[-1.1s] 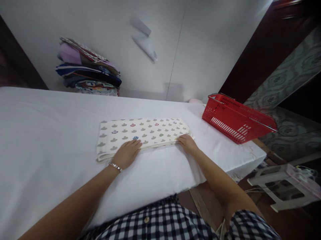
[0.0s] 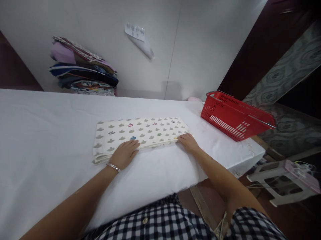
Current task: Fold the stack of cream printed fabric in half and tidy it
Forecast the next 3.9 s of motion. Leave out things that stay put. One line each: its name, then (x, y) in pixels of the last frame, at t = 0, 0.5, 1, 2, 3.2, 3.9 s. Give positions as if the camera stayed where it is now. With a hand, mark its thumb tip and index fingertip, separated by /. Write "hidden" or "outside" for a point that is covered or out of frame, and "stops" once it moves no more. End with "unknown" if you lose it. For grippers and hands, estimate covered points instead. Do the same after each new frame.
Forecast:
left hand: (138, 150)/(140, 144) (138, 150)/(140, 144) (138, 150)/(140, 144) (101, 142)/(101, 143) (97, 167)/(95, 166) (89, 169)/(92, 169)
right hand: (180, 141)/(176, 139) (183, 139)/(181, 136) (187, 131)/(190, 136) (186, 131)/(189, 128) (101, 164)/(95, 162) (97, 161)/(96, 164)

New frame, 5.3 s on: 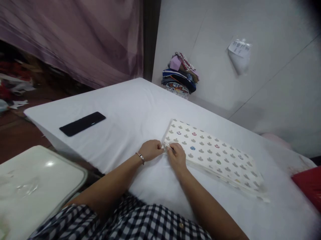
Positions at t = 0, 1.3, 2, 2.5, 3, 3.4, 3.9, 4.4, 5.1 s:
cream printed fabric: (209, 154) (209, 149) (209, 147) (203, 145) (203, 146) stops
left hand: (162, 149)/(159, 152) (167, 147)/(162, 144) (186, 142)/(186, 132) (179, 142)/(180, 134) (187, 138)/(184, 131) (189, 131)/(185, 123) (188, 123)/(183, 120) (187, 123)/(182, 122) (202, 141)/(202, 133)
right hand: (169, 148)/(167, 148) (176, 154)/(174, 147) (176, 161)/(182, 146) (243, 171)/(249, 167) (238, 164)/(241, 158) (219, 144)/(223, 141) (228, 144)/(228, 139) (228, 146)/(230, 143) (204, 143)/(205, 134)

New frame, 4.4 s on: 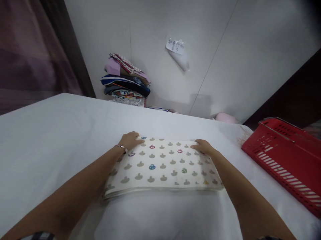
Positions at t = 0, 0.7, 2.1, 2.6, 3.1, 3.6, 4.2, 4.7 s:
left hand: (143, 140)/(139, 139) (164, 157)/(164, 145) (165, 156)/(164, 144) (157, 178)/(158, 163) (161, 189)/(162, 184) (164, 185)/(162, 184) (163, 191)/(161, 188) (163, 188)/(163, 185)
right hand: (192, 146)/(194, 142) (167, 157)/(167, 145) (213, 164)/(214, 156) (212, 174)/(209, 165) (191, 190)/(187, 180) (187, 187)/(182, 181) (187, 192)/(181, 184) (187, 192)/(183, 185)

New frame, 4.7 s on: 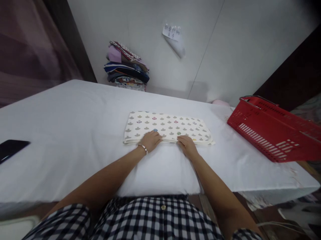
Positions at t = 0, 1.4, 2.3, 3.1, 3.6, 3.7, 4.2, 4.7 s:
cream printed fabric: (167, 128) (167, 128) (165, 126) (165, 126) (165, 126) (166, 127) (168, 129) (169, 136)
left hand: (162, 140)/(162, 140) (161, 139)/(161, 139) (172, 139)/(171, 139) (172, 140)/(173, 140) (170, 140)/(173, 139) (170, 142)/(173, 140) (162, 144)/(169, 140) (157, 148)/(164, 146)
right hand: (179, 142)/(176, 140) (178, 140)/(176, 138) (186, 140)/(183, 136) (209, 141)/(204, 137) (210, 145)/(205, 138) (212, 147)/(205, 139) (212, 144)/(206, 139) (216, 153)/(210, 147)

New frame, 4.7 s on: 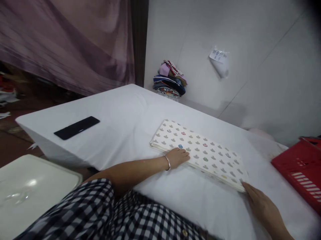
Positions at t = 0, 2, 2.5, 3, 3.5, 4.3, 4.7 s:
left hand: (182, 159)/(189, 159) (151, 144)/(151, 147) (150, 144)/(149, 146) (151, 142)/(152, 145) (153, 143)/(150, 145) (156, 140)/(155, 131) (171, 143)/(171, 133)

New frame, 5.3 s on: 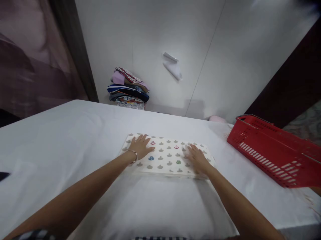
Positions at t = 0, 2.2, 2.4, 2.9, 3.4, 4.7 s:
cream printed fabric: (167, 155) (165, 154) (165, 154) (165, 154) (169, 158) (152, 152)
left hand: (153, 149)/(149, 139) (143, 153)/(139, 143) (143, 152)/(140, 143) (143, 152)/(140, 143) (153, 151)/(152, 143) (131, 130)/(149, 129)
right hand: (187, 155)/(187, 148) (211, 159)/(213, 162) (211, 160)/(215, 165) (212, 163)/(215, 167) (212, 162)/(212, 165) (138, 134)/(141, 132)

